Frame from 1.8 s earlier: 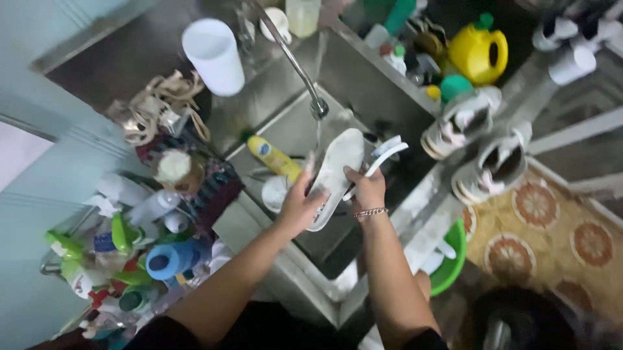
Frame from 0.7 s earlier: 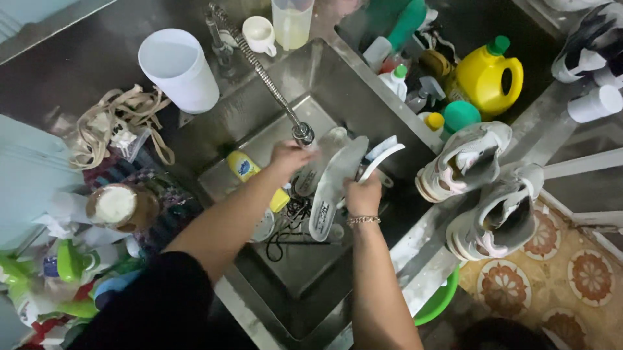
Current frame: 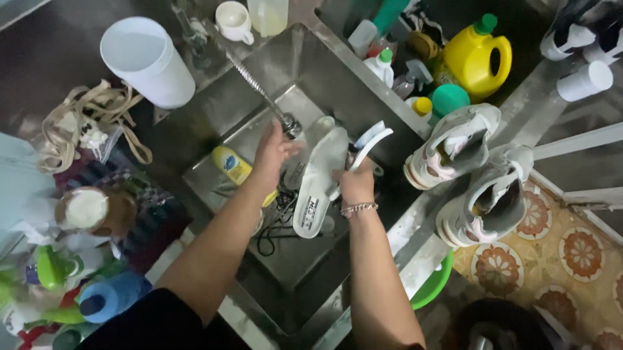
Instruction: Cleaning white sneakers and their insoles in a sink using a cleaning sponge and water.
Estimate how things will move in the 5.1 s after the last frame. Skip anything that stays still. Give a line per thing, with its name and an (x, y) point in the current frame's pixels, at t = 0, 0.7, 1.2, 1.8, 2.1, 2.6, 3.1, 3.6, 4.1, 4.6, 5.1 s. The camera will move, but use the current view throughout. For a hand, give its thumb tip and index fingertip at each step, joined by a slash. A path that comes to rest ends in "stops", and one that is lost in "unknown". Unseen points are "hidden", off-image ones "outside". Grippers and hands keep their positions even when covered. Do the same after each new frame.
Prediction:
white insole with black logo: (320, 181) (315, 188) (318, 173) (332, 150) (334, 146) (324, 162) (324, 176) (260, 207) (191, 258) (207, 267) (211, 277)
white scrub brush with blue bristles: (364, 152) (358, 156) (364, 154) (377, 148) (377, 145) (368, 147) (367, 158) (339, 156) (260, 210) (91, 215) (195, 242)
flexible metal faucet hose: (253, 82) (263, 71) (278, 80) (287, 93) (288, 96) (290, 100) (280, 101) (269, 111) stops
left hand: (274, 123)/(286, 126) (301, 120)/(308, 115) (307, 122)/(315, 116) (305, 121)/(314, 119) (306, 122)/(315, 124) (307, 123)/(314, 123) (309, 127)/(301, 118) (233, 200)/(242, 191) (171, 305)/(182, 273) (201, 310)/(210, 287) (208, 332)/(211, 282)
right hand: (332, 173)/(338, 154) (328, 178)/(338, 165) (334, 169)/(345, 163) (345, 153)/(362, 152) (345, 150)/(362, 149) (339, 160)/(351, 150) (342, 184)/(354, 170) (330, 181)/(335, 176) (259, 218)/(267, 212) (114, 215)/(91, 201) (222, 265)/(192, 236)

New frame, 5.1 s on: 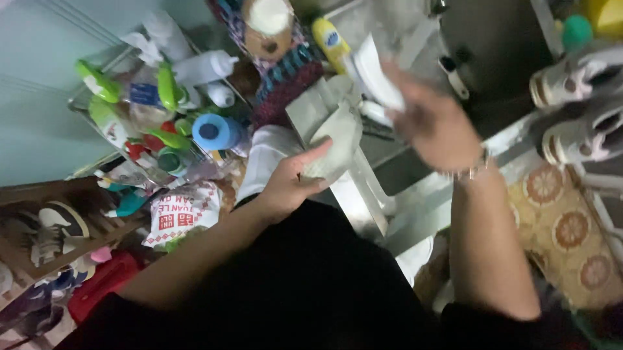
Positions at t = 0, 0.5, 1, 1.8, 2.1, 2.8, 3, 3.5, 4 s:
white insole with black logo: (336, 136) (363, 164) (365, 166) (366, 166) (369, 162) (361, 172) (358, 175) (355, 161) (355, 161)
white scrub brush with blue bristles: (378, 83) (382, 196) (379, 195) (376, 195) (365, 197) (384, 177) (381, 181) (372, 180) (367, 184)
left hand: (326, 183)/(331, 142) (361, 191)/(362, 147) (360, 195)/(363, 150) (359, 199)/(364, 152) (360, 199)/(366, 153) (359, 198)/(364, 156) (348, 206)/(357, 161) (343, 197)/(345, 160) (335, 200)/(343, 161)
right hand: (391, 116)/(386, 72) (386, 203)/(396, 207) (391, 212)/(384, 205) (389, 205)/(385, 198) (381, 211)/(377, 209) (391, 192)/(392, 176) (376, 202)/(378, 200) (379, 204)/(374, 197) (382, 208)/(370, 201)

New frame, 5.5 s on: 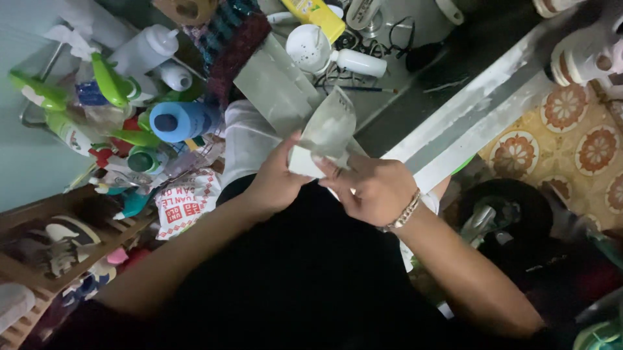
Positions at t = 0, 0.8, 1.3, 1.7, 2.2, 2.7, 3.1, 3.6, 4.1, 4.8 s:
white insole with black logo: (329, 128) (330, 132) (331, 128) (326, 137) (374, 34) outside outside outside (384, 68) (326, 131)
white scrub brush with blue bristles: (315, 167) (319, 164) (320, 154) (360, 107) (420, 24) outside outside outside (428, 46) (351, 152)
left hand: (311, 173)/(299, 133) (318, 171)/(327, 148) (320, 170)/(327, 153) (323, 159)/(324, 140) (370, 50)/(379, 21) (344, 19)/outside outside outside/(366, 23) (381, 34)/(379, 36) (326, 169)/(323, 126)
right hand: (337, 172)/(333, 169) (338, 169)/(328, 153) (343, 159)/(333, 143) (371, 129)/(365, 126) (409, 7)/(383, 23) outside outside outside (391, 75)/(395, 70) (350, 173)/(351, 141)

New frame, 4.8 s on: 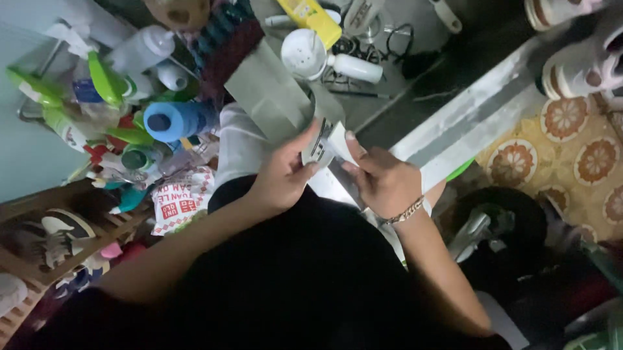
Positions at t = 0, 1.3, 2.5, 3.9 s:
white insole with black logo: (322, 128) (339, 134) (338, 133) (337, 144)
white scrub brush with blue bristles: (346, 151) (357, 148) (338, 157) (368, 126)
right hand: (344, 171)/(346, 139) (358, 172)/(355, 167) (349, 180)/(347, 180) (371, 157)/(362, 135)

